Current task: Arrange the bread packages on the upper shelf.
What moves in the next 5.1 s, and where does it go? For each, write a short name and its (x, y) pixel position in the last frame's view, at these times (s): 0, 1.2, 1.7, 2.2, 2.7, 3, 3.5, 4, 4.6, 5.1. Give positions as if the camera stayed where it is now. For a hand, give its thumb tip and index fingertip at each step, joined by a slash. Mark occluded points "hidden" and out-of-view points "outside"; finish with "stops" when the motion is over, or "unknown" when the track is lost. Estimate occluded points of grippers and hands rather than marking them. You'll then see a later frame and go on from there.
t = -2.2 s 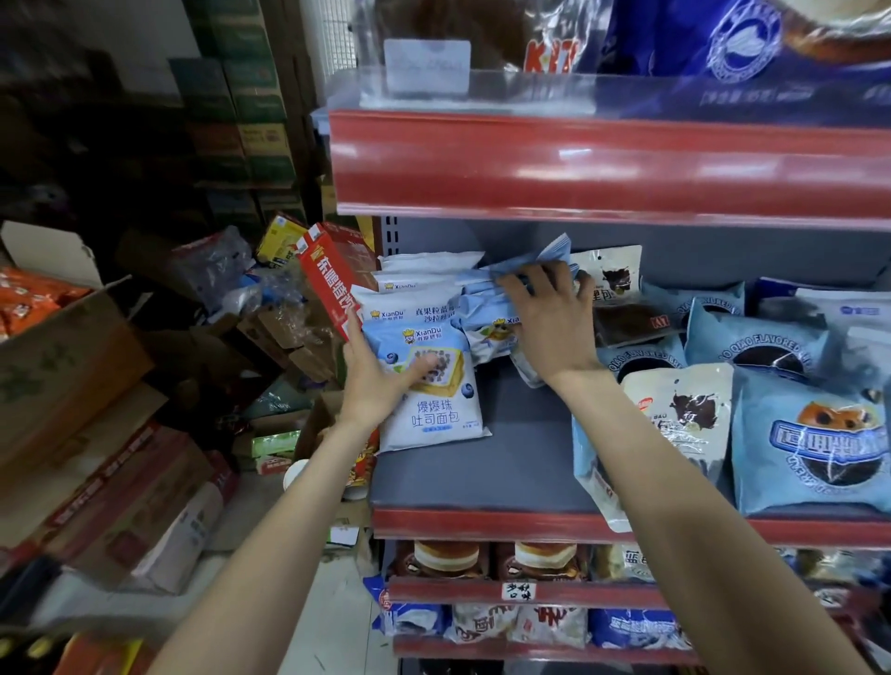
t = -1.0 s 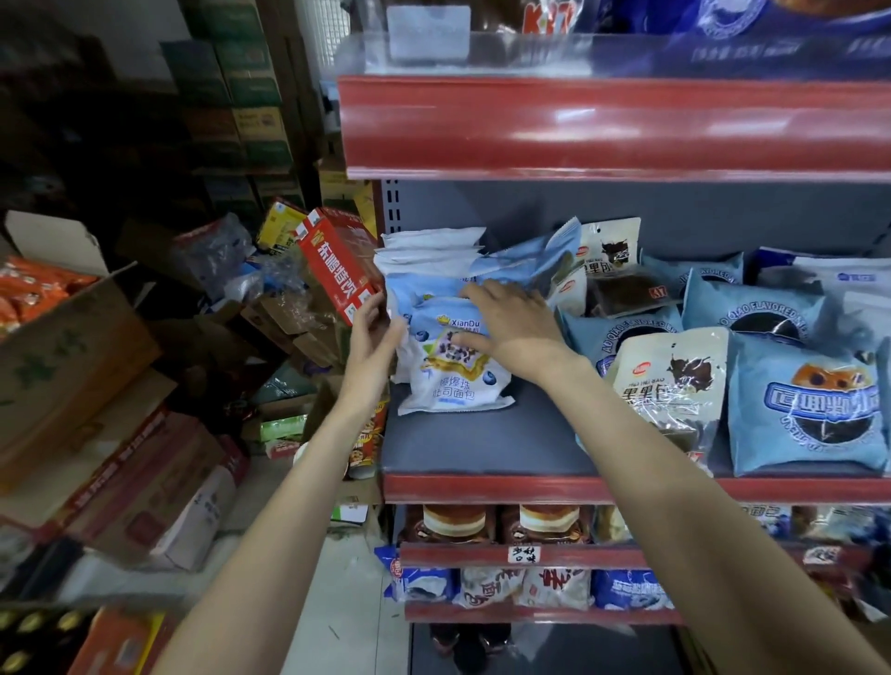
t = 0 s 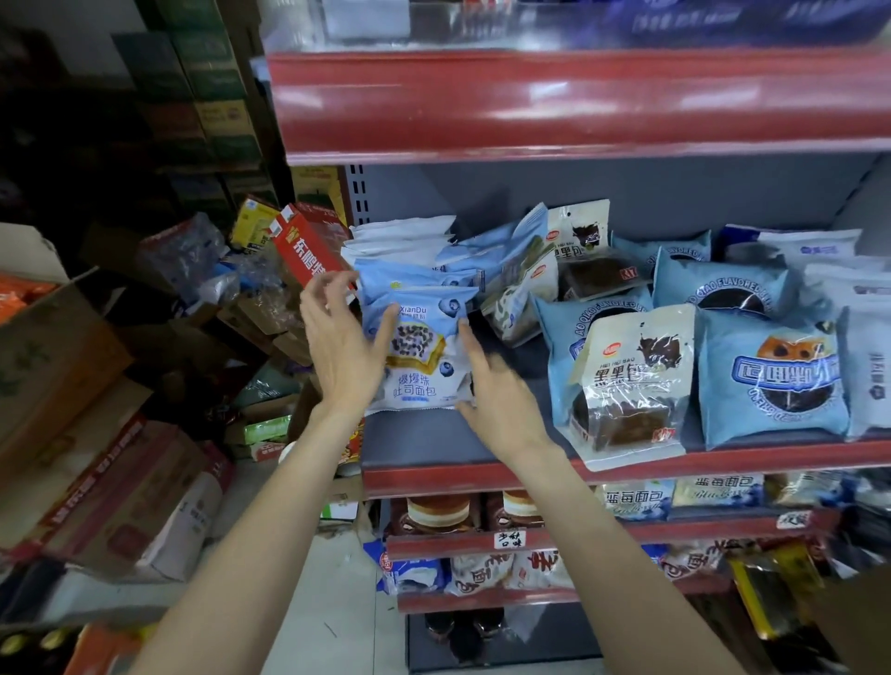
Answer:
blue and white blueberry toast bag: (416, 351) (415, 303) stops
blue and white blueberry toast bag: (508, 250) (492, 305) (468, 371) (439, 362) (417, 370) (407, 366) (409, 379) (392, 382) stops
left hand: (395, 300)/(354, 274) (437, 357)/(423, 304) (441, 387)/(406, 341) (400, 392)/(368, 367) (410, 352)/(342, 303) (396, 350)/(343, 310) (402, 354)/(328, 312) (552, 366)/(545, 338) (668, 415)/(591, 347) (649, 411)/(607, 337)
right hand: (463, 389)/(468, 315) (551, 313)/(538, 304) (548, 417)/(514, 385) (488, 357)/(487, 304) (453, 376)/(482, 331) (419, 382)/(460, 324) (435, 396)/(471, 330) (671, 364)/(647, 344) (653, 374)/(610, 331) (600, 304)/(578, 276)

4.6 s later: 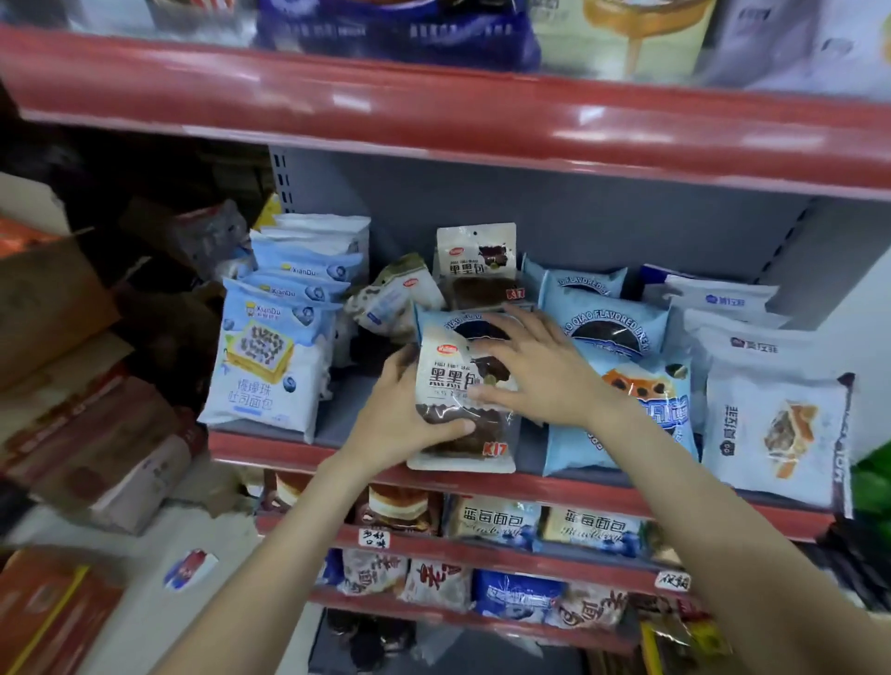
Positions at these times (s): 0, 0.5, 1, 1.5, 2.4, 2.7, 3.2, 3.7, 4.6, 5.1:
white chocolate bread pouch: (466, 399) (468, 408) (468, 411) (470, 409) (467, 405) (440, 406) (443, 402) (451, 402) (452, 398) (447, 386)
white chocolate bread pouch: (479, 264) (479, 264) (479, 264) (479, 264) (475, 260) (493, 265) (488, 286) (488, 291) (480, 291) (480, 291)
olive and white bread pouch: (395, 298) (395, 298) (386, 305) (402, 270) (389, 291) (389, 291) (389, 291) (389, 291) (385, 301) (396, 281)
left hand: (481, 427)/(448, 355) (474, 423)/(454, 346) (473, 444)/(452, 351) (471, 442)/(450, 348) (464, 442)/(448, 344) (436, 441)/(419, 343) (448, 412)/(432, 339) (454, 409)/(437, 335) (450, 409)/(430, 334) (442, 420)/(429, 339)
right hand: (472, 384)/(470, 343) (462, 315)/(454, 288) (407, 283)/(388, 257) (439, 236)/(438, 228) (440, 304)/(439, 255) (465, 303)/(461, 284) (493, 260)/(483, 232) (456, 253)/(462, 236) (411, 307)/(382, 265) (457, 267)/(441, 275)

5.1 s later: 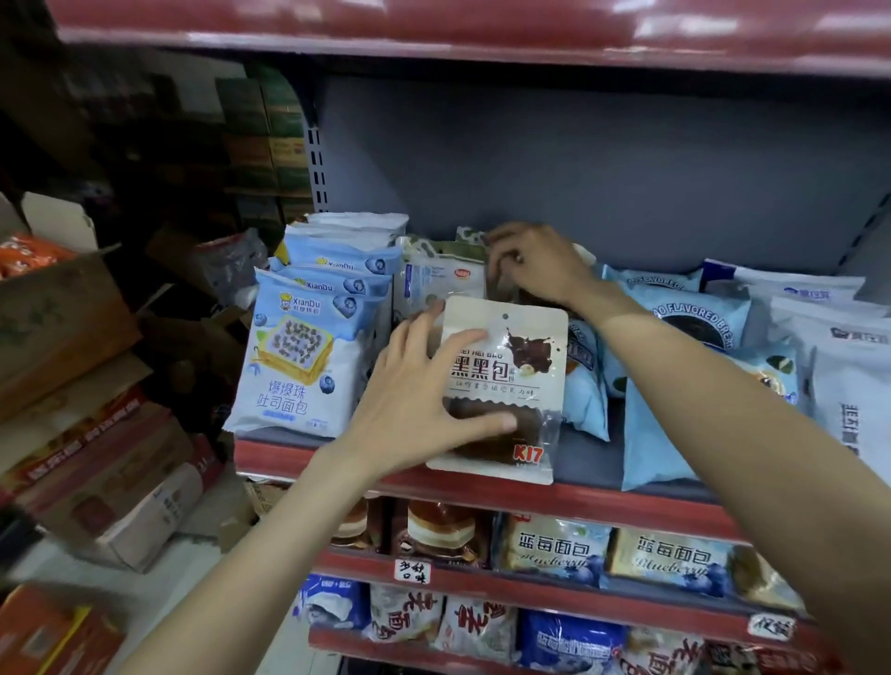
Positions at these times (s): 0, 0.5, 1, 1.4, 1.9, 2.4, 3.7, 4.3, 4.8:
white chocolate bread pouch: (498, 390) (501, 391) (501, 391) (501, 391) (465, 381) (446, 373) (441, 311) (444, 286) (444, 286)
white chocolate bread pouch: (574, 264) (574, 264) (574, 264) (574, 264) (574, 264) (574, 264) (574, 264) (535, 273) (566, 247)
olive and white bread pouch: (440, 276) (441, 294) (434, 291) (451, 254) stops
olive and white bread pouch: (476, 241) (477, 245) (467, 238) (449, 233) stops
light blue cookie bread bag: (585, 376) (585, 376) (585, 376) (585, 376) (585, 376) (547, 364) (549, 349) stops
left hand: (510, 417)/(487, 327) (436, 260)/(451, 229) (430, 255)/(440, 234) (438, 255)/(439, 253) (449, 413)/(437, 295) (439, 446)/(461, 340) (459, 380)/(460, 307) (516, 397)/(512, 339) (498, 326)/(507, 305)
right hand: (506, 258)/(488, 268) (486, 250)/(479, 232) (465, 236)/(447, 234) (506, 241)/(495, 243) (525, 299)/(518, 266) (538, 400)/(514, 321) (541, 394)/(528, 311) (557, 284)/(550, 287) (575, 277)/(575, 276)

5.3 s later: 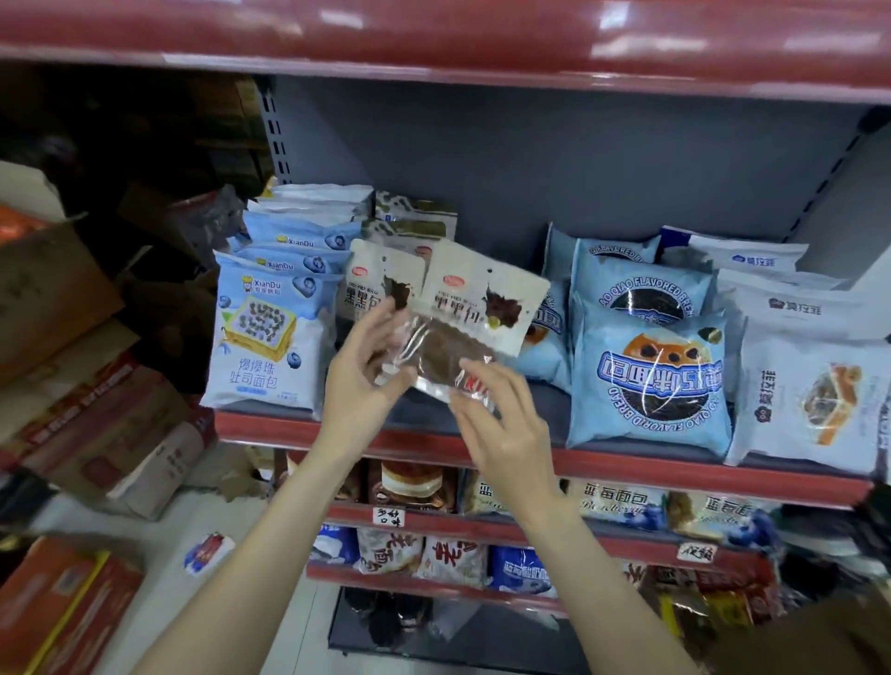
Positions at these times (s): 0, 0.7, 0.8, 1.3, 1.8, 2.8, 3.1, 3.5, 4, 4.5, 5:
white chocolate bread pouch: (379, 283) (379, 283) (379, 283) (379, 283) (398, 263) (399, 259) (421, 269) (395, 271) stops
white chocolate bread pouch: (462, 324) (383, 350) (384, 349) (394, 372) (405, 347) (381, 356) (381, 353) (387, 346) (383, 344) (374, 347) (374, 350)
left hand: (420, 373)/(396, 302) (348, 391)/(326, 322) (371, 397)/(340, 319) (407, 358)/(370, 303) (399, 313)/(381, 264) (442, 269)/(428, 274) (445, 245)/(422, 253) (392, 325)/(381, 280) (305, 343)/(250, 286) (303, 346)/(261, 297) (364, 359)/(360, 331)
right hand: (458, 395)/(460, 395) (393, 406)/(402, 353) (391, 404)/(405, 340) (453, 266)/(462, 242) (449, 274)/(436, 260) (407, 404)/(428, 310) (406, 404)/(431, 313) (415, 364)/(437, 304) (394, 389)/(431, 296) (390, 388)/(425, 304) (486, 361)/(472, 340)

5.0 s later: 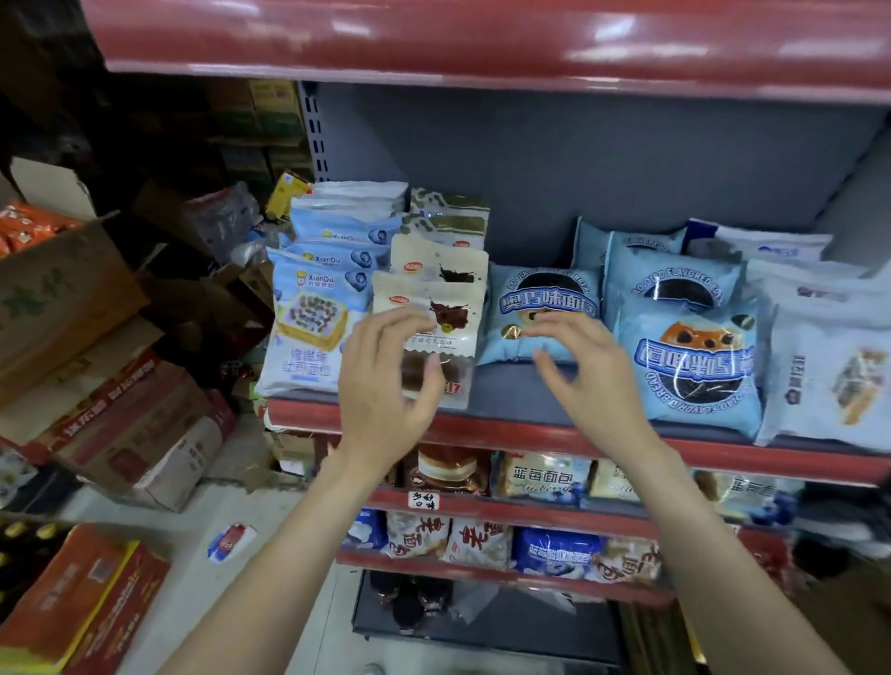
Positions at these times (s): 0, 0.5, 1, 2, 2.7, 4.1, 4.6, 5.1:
light blue cookie bread bag: (540, 309) (561, 317) (555, 322) (558, 312) (564, 319) (540, 335) stops
light blue cookie bread bag: (626, 239) (626, 239) (626, 239) (626, 239) (626, 239) (638, 242) (585, 243) (614, 233)
left hand: (431, 345)/(426, 320) (566, 305)/(538, 261) (553, 352)/(585, 261) (584, 351)/(589, 267) (663, 354)/(625, 256) (637, 227)/(600, 199) (564, 221)/(568, 207) (578, 261)/(593, 209)
right hand: (538, 348)/(524, 328) (639, 415)/(675, 305) (654, 415)/(681, 308) (658, 417)/(692, 317) (653, 414)/(688, 329) (638, 250)/(644, 219) (635, 249)/(622, 220) (660, 314)/(649, 243)

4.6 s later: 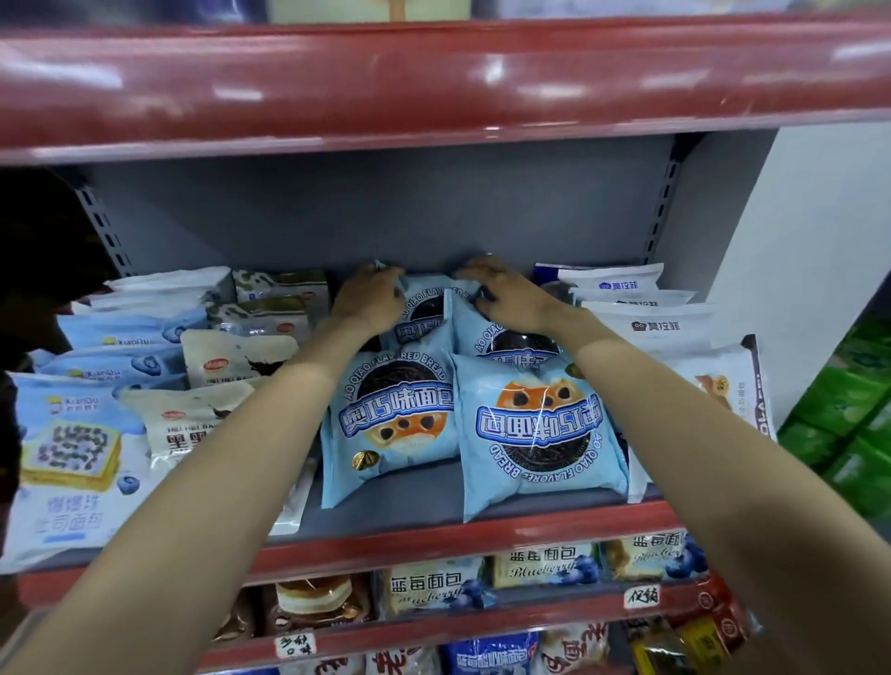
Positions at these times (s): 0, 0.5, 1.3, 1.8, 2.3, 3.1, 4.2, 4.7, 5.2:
light blue cookie bread bag: (394, 413) (394, 413) (391, 413) (394, 411) (405, 400) (446, 344) (433, 345) stops
light blue cookie bread bag: (536, 431) (536, 431) (536, 431) (536, 431) (546, 423) (449, 434) (444, 438) (464, 389) (441, 451)
light blue cookie bread bag: (508, 338) (495, 331) (451, 320) (404, 315) (421, 319) stops
light blue cookie bread bag: (429, 303) (457, 288) (422, 283) stops
left hand: (400, 284)/(406, 269) (427, 322)/(432, 268) (414, 437)/(417, 332) (417, 440)/(425, 327) (419, 426)/(430, 318) (390, 356)/(406, 324) (476, 482)/(455, 327) (432, 392)/(366, 354) (403, 429)/(363, 369)
right hand: (476, 303)/(461, 275) (510, 368)/(491, 295) (470, 355)/(450, 306) (453, 331)/(418, 311) (523, 444)/(511, 363) (425, 492)/(432, 377) (469, 513)/(510, 425) (517, 472)/(552, 377) (491, 461)/(462, 372)

